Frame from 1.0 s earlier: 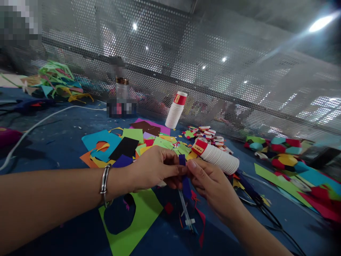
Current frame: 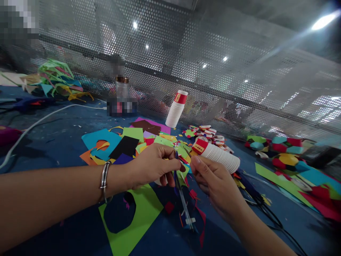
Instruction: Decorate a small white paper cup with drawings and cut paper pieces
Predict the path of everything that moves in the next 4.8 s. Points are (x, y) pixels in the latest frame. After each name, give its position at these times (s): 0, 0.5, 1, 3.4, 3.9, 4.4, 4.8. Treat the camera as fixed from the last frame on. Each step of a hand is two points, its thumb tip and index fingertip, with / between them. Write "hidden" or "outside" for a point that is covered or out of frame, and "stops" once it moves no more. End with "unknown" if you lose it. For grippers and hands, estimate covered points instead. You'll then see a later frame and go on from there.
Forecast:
dark blue paper strip: (177, 169) (183, 169) (187, 173) (191, 159) (192, 159) (186, 161) (180, 162)
small metal scissors: hidden hidden hidden (200, 156) (201, 158) (197, 161) (189, 163)
left hand: (185, 167)/(176, 170) (191, 168)/(183, 174) (197, 176)/(188, 180) unknown
right hand: (191, 156)/(197, 175) (191, 157)/(197, 176) (190, 157)/(198, 177) (190, 160)/(193, 165) (190, 159)/(193, 165) (186, 163)/(190, 168) (180, 171)/(186, 174)

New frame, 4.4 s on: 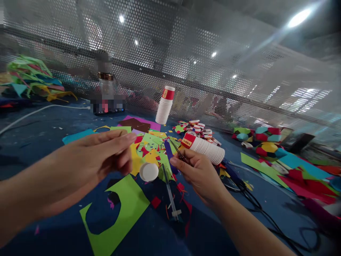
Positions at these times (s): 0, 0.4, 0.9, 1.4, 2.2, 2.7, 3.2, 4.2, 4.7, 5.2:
dark blue paper strip: (170, 155) (164, 157) (163, 160) (164, 169) (157, 151) (152, 148) (154, 155) (152, 154) (152, 153) (155, 154)
small metal scissors: (180, 154) (173, 158) (182, 152) (180, 154) (176, 150) (174, 150) (172, 162) (169, 163) stops
left hand: (137, 137)/(136, 150) (165, 155)/(159, 137) (159, 166)/(158, 149) (166, 176)/(165, 164) (159, 152)/(157, 146) (156, 151)/(152, 142) (151, 154)/(153, 152) (154, 155)/(157, 157) (153, 155)/(156, 156) (155, 153)/(152, 149)
right hand: (169, 158)/(174, 162) (163, 166)/(170, 168) (170, 156)/(172, 159) (168, 160)/(170, 161) (176, 150)/(173, 160) (173, 154)/(174, 163) (166, 166)/(175, 173) (165, 168)/(178, 178) stops

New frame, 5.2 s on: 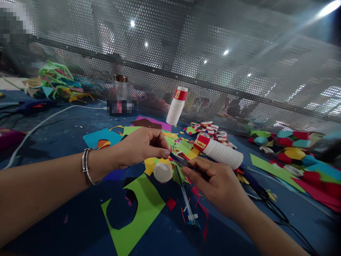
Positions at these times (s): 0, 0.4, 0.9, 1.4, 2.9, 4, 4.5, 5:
dark blue paper strip: (172, 155) (173, 154) (172, 154) (166, 148) (165, 144) (174, 154) (181, 159) (183, 164)
left hand: (172, 155)/(168, 150) (173, 158)/(167, 152) (173, 155)/(170, 151) (169, 149)/(169, 140) (176, 148)/(171, 151) (180, 153)/(173, 154) (185, 160)/(179, 162) (185, 158)/(176, 159)
right hand: (182, 168)/(192, 180) (185, 168)/(196, 181) (185, 166)/(194, 179) (186, 164)/(196, 179) (186, 165)/(196, 180) (190, 158)/(195, 174) (189, 158)/(196, 176) (188, 160)/(192, 176)

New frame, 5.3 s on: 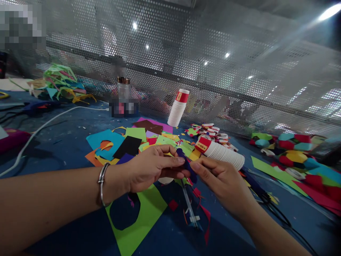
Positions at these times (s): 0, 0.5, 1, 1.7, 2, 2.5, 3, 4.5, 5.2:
dark blue paper strip: (187, 166) (191, 165) (193, 168) (187, 169) (186, 164) (187, 164) (187, 165) (184, 164) (171, 151)
small metal scissors: hidden hidden hidden hidden (192, 162) (191, 162) (191, 161) (194, 161) (195, 174)
left hand: (187, 159)/(180, 159) (187, 160)/(181, 157) (190, 162)/(184, 160) (191, 161)/(179, 162) (190, 160)/(178, 161) (189, 159)/(178, 161) (189, 160)/(179, 161) (185, 155)/(176, 159) (174, 150)/(172, 145)
right hand: (191, 163)/(198, 180) (194, 162)/(199, 179) (197, 163)/(201, 182) (200, 156)/(202, 172) (195, 162)/(201, 178) (195, 162)/(199, 179) (194, 163)/(198, 179) (193, 163)/(207, 177) (195, 174)/(205, 182)

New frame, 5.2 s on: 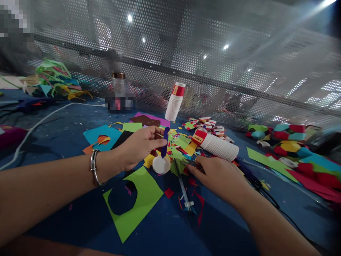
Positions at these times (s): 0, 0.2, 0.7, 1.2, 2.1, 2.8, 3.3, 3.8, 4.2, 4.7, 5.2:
dark blue paper strip: (165, 142) (158, 128) (169, 129) (175, 151) (177, 155) (170, 186) (167, 197) stops
small metal scissors: (191, 164) (192, 165) (183, 152) (184, 154) (186, 156) (193, 166) stops
small white paper cup: (161, 164) (161, 164) (161, 164) (161, 164) (161, 164) (161, 164) (161, 164) (162, 163) (162, 159) (169, 157) (167, 158)
left hand: (169, 141)/(167, 136) (162, 130)/(157, 122) (168, 144)/(174, 133) (173, 159)/(183, 141) (175, 165)/(187, 143) (172, 200)/(185, 178) (169, 188)/(176, 185) (159, 176)/(163, 154) (162, 171)/(161, 156) (166, 167)/(172, 150) (166, 157)/(171, 149)
right hand: (190, 164)/(200, 172) (190, 165)/(200, 172) (183, 155)/(193, 167) (182, 157)/(194, 171) (183, 159)/(197, 173) (189, 164)/(199, 174) (189, 166)/(199, 174) (188, 166)/(198, 173) stops

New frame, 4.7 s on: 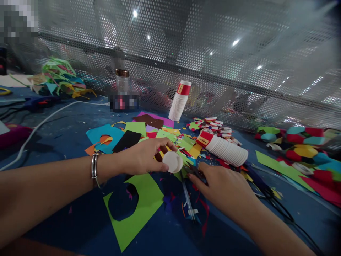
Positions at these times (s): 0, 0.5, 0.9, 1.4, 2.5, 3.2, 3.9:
small metal scissors: (195, 171) (195, 171) (193, 164) (193, 164) (192, 162) (194, 169) (193, 168)
small white paper cup: (172, 162) (170, 162) (168, 168) (165, 171) stops
left hand: (169, 171)/(175, 153) (169, 160)/(175, 152) (165, 167)/(172, 159) (161, 166)/(171, 161) (159, 151)/(162, 153) (127, 176)/(138, 170) (127, 176)/(129, 176)
right hand: (192, 174)/(201, 178) (192, 173)/(202, 178) (188, 167)/(198, 177) (187, 166)/(196, 176) (187, 166)/(193, 176) (191, 163)/(197, 171) (192, 163)/(198, 172)

